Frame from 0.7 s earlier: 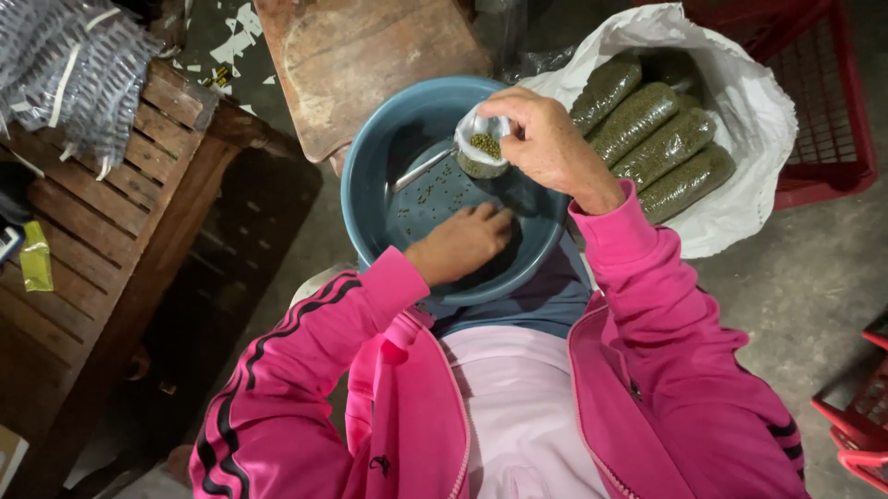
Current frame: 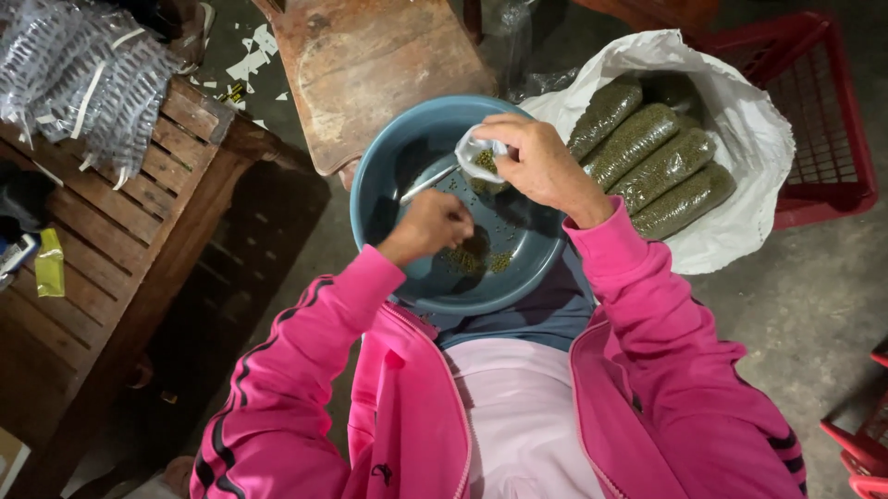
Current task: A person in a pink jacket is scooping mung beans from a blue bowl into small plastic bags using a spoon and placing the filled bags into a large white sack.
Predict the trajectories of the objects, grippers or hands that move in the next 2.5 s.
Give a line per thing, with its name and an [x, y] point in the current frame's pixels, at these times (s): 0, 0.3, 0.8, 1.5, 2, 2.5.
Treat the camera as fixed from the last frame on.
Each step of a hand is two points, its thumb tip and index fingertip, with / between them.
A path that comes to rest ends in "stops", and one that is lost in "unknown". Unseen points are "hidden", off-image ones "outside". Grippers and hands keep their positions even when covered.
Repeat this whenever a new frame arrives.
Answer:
left hand: [473, 230]/[472, 224] [468, 161]/[463, 166] [475, 151]/[484, 156] [442, 273]/[462, 286] [424, 237]/[437, 223] [484, 253]/[484, 261]

